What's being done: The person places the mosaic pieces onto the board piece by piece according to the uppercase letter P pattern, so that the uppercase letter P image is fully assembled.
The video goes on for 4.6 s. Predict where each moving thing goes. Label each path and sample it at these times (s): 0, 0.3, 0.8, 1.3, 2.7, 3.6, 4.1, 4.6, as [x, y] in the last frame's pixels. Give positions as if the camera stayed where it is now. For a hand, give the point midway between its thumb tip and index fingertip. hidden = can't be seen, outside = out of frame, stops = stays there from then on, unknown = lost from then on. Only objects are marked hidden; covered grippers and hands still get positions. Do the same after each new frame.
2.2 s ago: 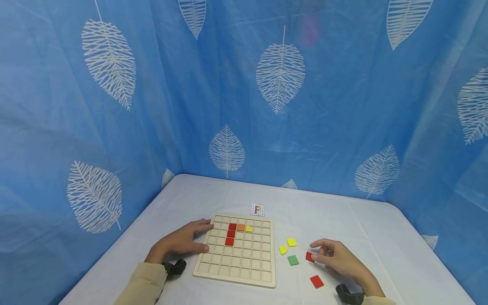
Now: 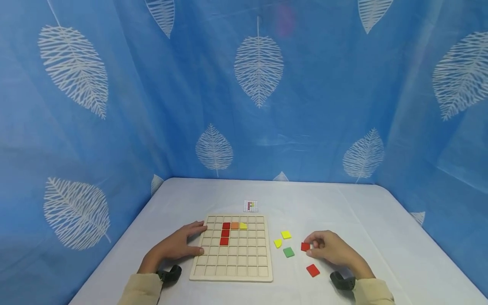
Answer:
red square tile: [305, 247] [305, 247] [305, 244] [306, 243] [298, 226] [269, 210] [252, 209] [244, 212]
right hand: [308, 251] [308, 251] [308, 249] [308, 247] [300, 230] [271, 215] [254, 214] [245, 216]

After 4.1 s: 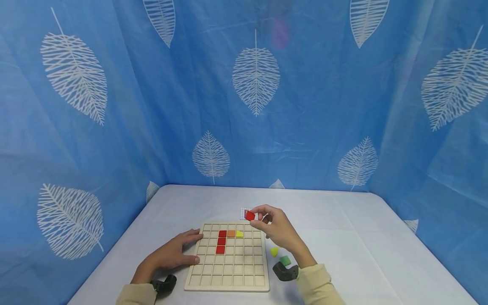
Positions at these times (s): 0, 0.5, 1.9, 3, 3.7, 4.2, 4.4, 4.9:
red square tile: [250, 216] [242, 219] [219, 252] [218, 258] stops
right hand: [252, 221] [243, 223] [220, 255] [219, 262] stops

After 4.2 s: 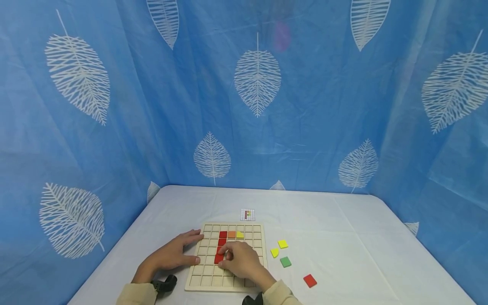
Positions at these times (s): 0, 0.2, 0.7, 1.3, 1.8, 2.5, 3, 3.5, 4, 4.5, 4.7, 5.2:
right hand: [219, 263] [219, 264] [219, 262] [220, 263] [220, 263] [228, 247] [255, 224] [285, 221] [304, 238] [310, 256] [310, 262] [312, 275]

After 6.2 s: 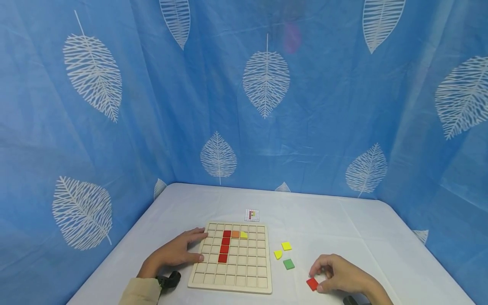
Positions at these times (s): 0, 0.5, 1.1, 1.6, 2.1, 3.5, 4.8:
red square tile: [312, 284] [312, 283] [311, 283] [310, 279] [304, 262] [246, 235] [222, 253]
right hand: [317, 284] [317, 285] [317, 285] [316, 281] [308, 265] [248, 239] [223, 256]

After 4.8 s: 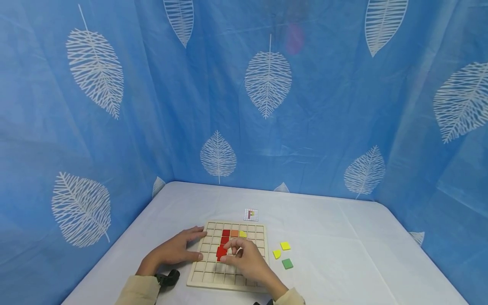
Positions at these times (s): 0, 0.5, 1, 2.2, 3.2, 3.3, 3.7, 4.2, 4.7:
red square tile: [222, 252] [221, 258] [220, 263] stops
right hand: [223, 255] [221, 261] [221, 266] [222, 271] [222, 272] [222, 272] [222, 271] [226, 257] [247, 239]

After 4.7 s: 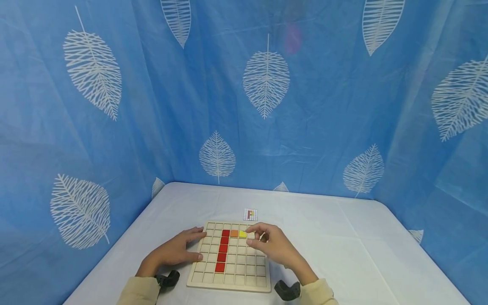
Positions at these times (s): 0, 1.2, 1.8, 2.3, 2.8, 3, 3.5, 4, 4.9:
green square tile: [287, 263] [287, 263] [287, 263] [287, 263] [287, 263] [287, 263] [287, 263] [286, 263] [283, 245]
right hand: [247, 239] [290, 242] [289, 257] [289, 262] [290, 265] [290, 265] [290, 266] [289, 265] [286, 248]

